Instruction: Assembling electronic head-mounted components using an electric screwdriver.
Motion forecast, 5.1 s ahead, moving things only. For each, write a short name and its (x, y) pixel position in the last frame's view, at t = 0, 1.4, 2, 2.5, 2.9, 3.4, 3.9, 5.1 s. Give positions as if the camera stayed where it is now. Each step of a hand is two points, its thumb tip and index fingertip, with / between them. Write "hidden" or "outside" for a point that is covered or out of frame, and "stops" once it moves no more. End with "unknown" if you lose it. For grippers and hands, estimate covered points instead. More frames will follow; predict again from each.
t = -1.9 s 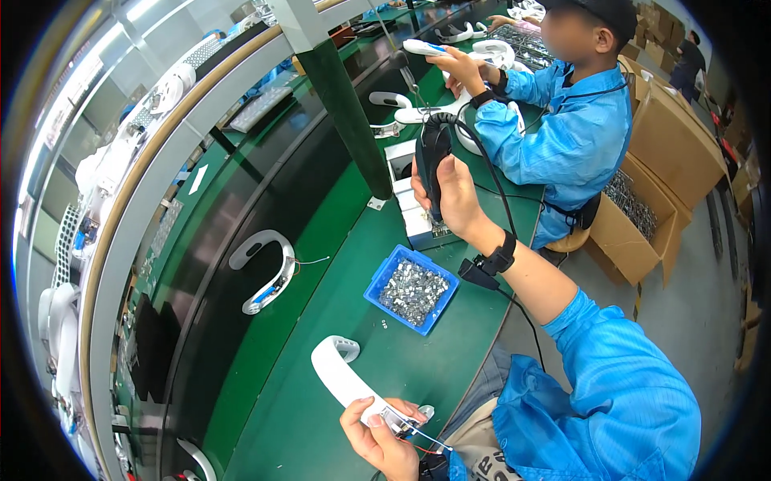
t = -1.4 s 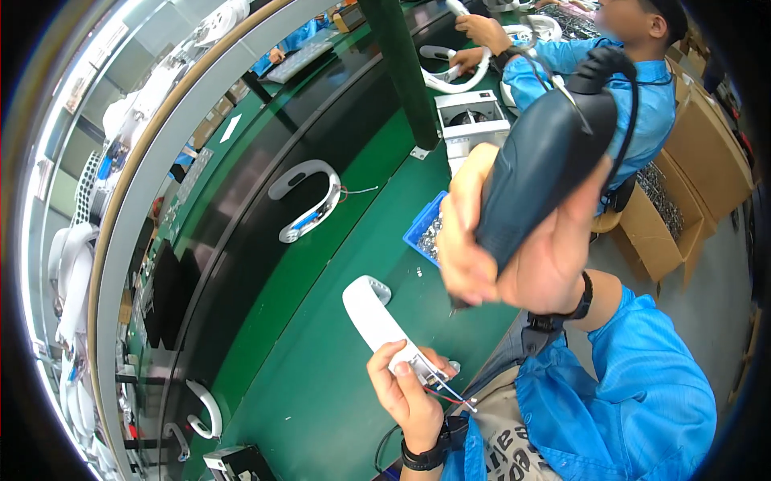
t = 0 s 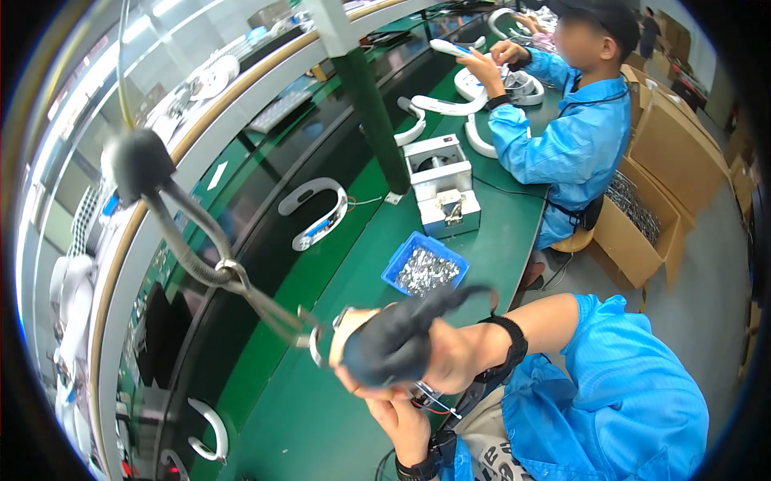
black electric screwdriver: (388, 346) (171, 341) (382, 343) (234, 430) (407, 248) (311, 253) stops
white curved headset shell: (339, 327) (382, 328) (358, 316) (358, 355) (316, 355) (316, 350) stops
left hand: (385, 381)/(377, 368) (418, 359)/(405, 343) (416, 362)/(395, 351) (359, 396)/(369, 368) (300, 377)/(316, 356) (308, 379)/(320, 356) (313, 381)/(322, 358) (327, 398)/(312, 354)
right hand: (421, 371)/(352, 375) (571, 239)/(429, 302) (375, 375)/(382, 375) (543, 236)/(392, 291) (444, 268)/(437, 235) (388, 395)/(391, 403) (361, 385)/(355, 380) (373, 386)/(358, 383)

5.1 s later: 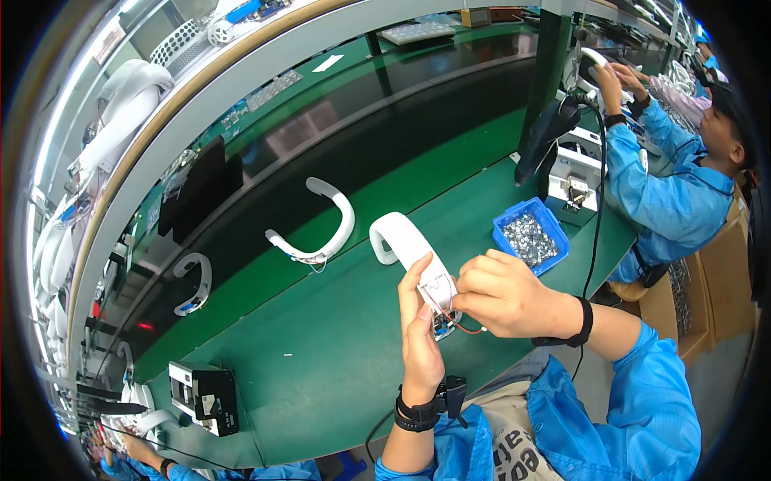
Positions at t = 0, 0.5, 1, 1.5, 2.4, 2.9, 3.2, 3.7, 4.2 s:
white curved headset shell: (413, 253) (404, 262) (398, 261) (425, 186) (503, 125) stops
white curved headset shell: (204, 281) (204, 281) (204, 281) (204, 281) (204, 281) (204, 281) (252, 233) (255, 220) (389, 277)
left hand: (427, 307)/(421, 255) (434, 328)/(400, 264) (431, 317)/(398, 268) (432, 248)/(434, 211) outside (270, 290)/(281, 278) (262, 242)/(247, 240) (248, 242)/(259, 249) (373, 329)/(370, 309)
right hand: (471, 313)/(462, 304) (460, 320)/(451, 312) (451, 325)/(441, 318) (475, 331)/(467, 317) (453, 207)/(463, 193) (431, 262)/(415, 253) (453, 373)/(440, 358) (522, 271)/(520, 264) (522, 264)/(521, 262)

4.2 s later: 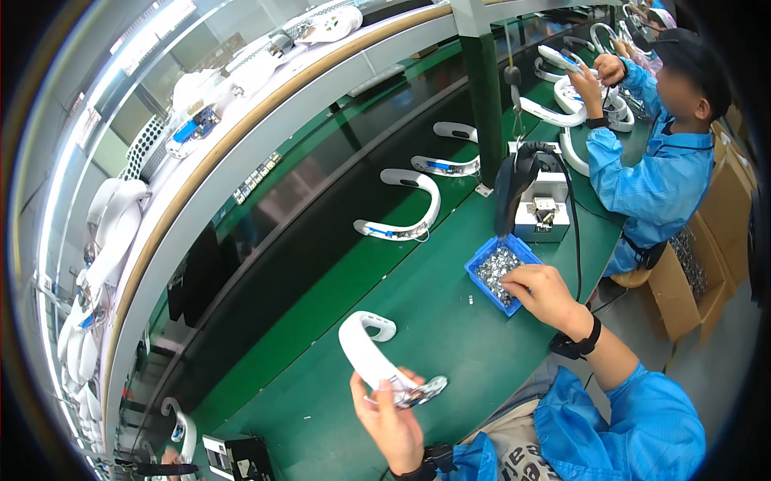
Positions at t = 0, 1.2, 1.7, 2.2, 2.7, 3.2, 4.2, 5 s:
black electric screwdriver: (512, 189) (512, 189) (512, 189) (502, 188) (561, 168) (569, 192) (522, 342) (572, 173)
white curved headset shell: (369, 355) (381, 362) (381, 355) (396, 357) (437, 322) (437, 326) (404, 317) (455, 331)
small metal clip: (502, 284) (420, 384) hidden hidden hidden hidden hidden hidden
left hand: (380, 378)/(376, 360) (419, 393)/(397, 356) (418, 380)/(401, 356) (408, 389)/(395, 369) (433, 373)/(419, 349) (439, 370)/(433, 347) (443, 371)/(437, 353) (460, 358)/(449, 345)
right hand: (509, 287)/(508, 285) (434, 379)/(428, 373) (458, 368)/(444, 365) (492, 201)/(486, 180) (587, 164)/(540, 164) (612, 172)/(542, 187) (425, 394)/(428, 383) (611, 170)/(548, 172)

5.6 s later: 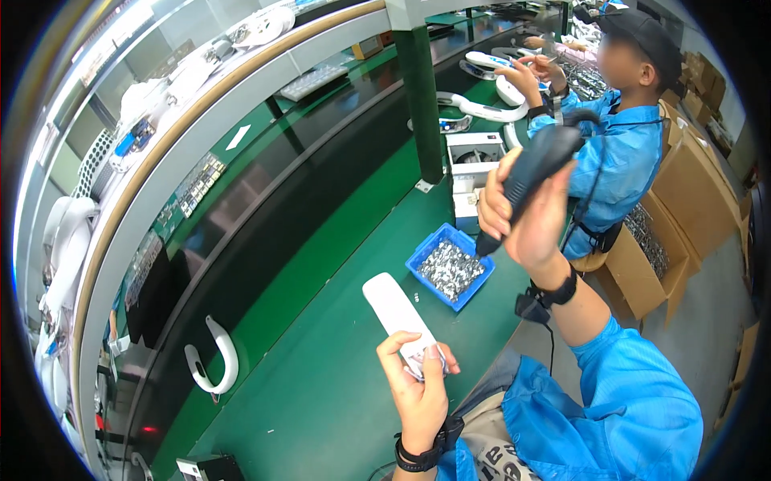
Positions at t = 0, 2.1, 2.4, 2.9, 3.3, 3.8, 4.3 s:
black electric screwdriver: (530, 180) (418, 193) stops
white curved headset shell: (400, 319) (395, 340) (398, 327) (398, 342) (391, 339) (388, 334) (388, 331)
left hand: (433, 347)/(414, 335) (441, 388)/(393, 329) (453, 397)/(413, 340) (418, 401)/(400, 339) (428, 396)/(398, 344) (435, 394)/(398, 343) (440, 393)/(401, 344)
right hand: (582, 160)/(505, 175) (485, 336)/(496, 305) (438, 378)/(441, 363) (464, 397)/(465, 390) (453, 386)/(443, 381) (437, 378)/(438, 368) (446, 376)/(437, 367)

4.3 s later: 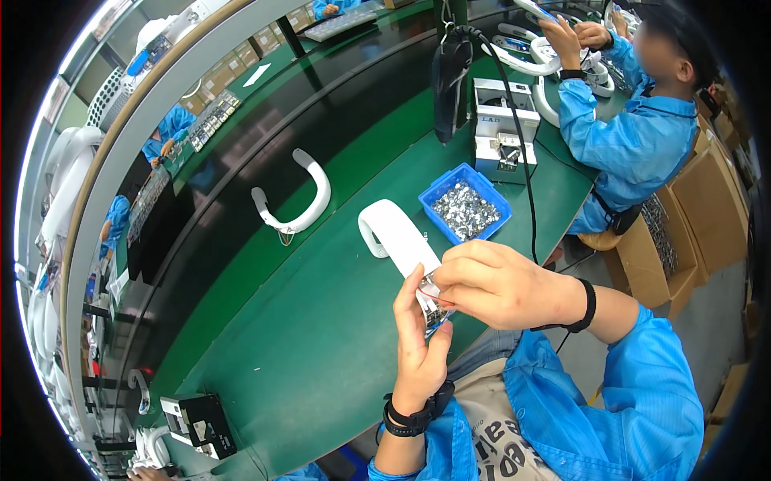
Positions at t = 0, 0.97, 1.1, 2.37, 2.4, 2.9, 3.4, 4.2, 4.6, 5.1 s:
white curved headset shell: (404, 247) (397, 248) (397, 246) (395, 248) (393, 247) (275, 250) (196, 250) stops
left hand: (447, 327)/(414, 267) (432, 320)/(412, 287) (434, 320)/(414, 287) (432, 331)/(389, 279) (429, 332)/(383, 278) (298, 263)/(315, 266) (294, 273)/(276, 245) (327, 408)/(307, 384) (337, 383)/(326, 361) (338, 391)/(328, 376)
right hand: (458, 305)/(450, 292) (450, 316)/(446, 308) (451, 314)/(447, 308) (462, 315)/(450, 313) (461, 314)/(449, 312) (464, 315)/(460, 312) (560, 333)/(553, 331) (514, 339)/(508, 340) (517, 347)/(511, 348) (509, 344)/(504, 346)

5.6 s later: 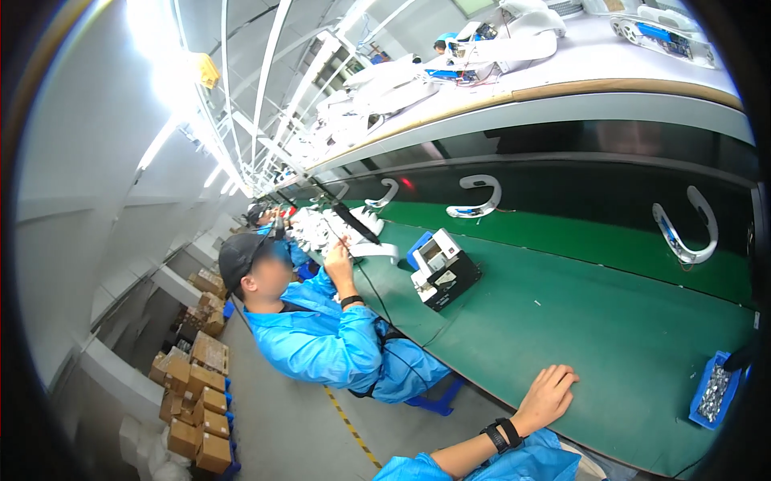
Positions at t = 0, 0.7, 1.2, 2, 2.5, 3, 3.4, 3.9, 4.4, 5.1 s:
white curved headset shell: (492, 202) (492, 202) (492, 202) (492, 202) (492, 202) (492, 202) (492, 202) (492, 202) (573, 196) (595, 199)
left hand: (567, 387)/(575, 377) (568, 387)/(574, 377) (569, 386)/(572, 378) (569, 389)/(572, 380) (569, 389)/(572, 379) (568, 388)/(572, 378) (565, 389)/(571, 379) (562, 359)/(568, 358) (575, 198)/(558, 196) (595, 208)/(604, 216)
right hand: (597, 469)/(594, 467) (586, 471)/(583, 470) (602, 458)/(599, 458) (612, 466)/(609, 466) (615, 462)/(613, 463) (613, 460)/(610, 462) (618, 467)/(617, 468) outside outside (663, 449)/(665, 445)

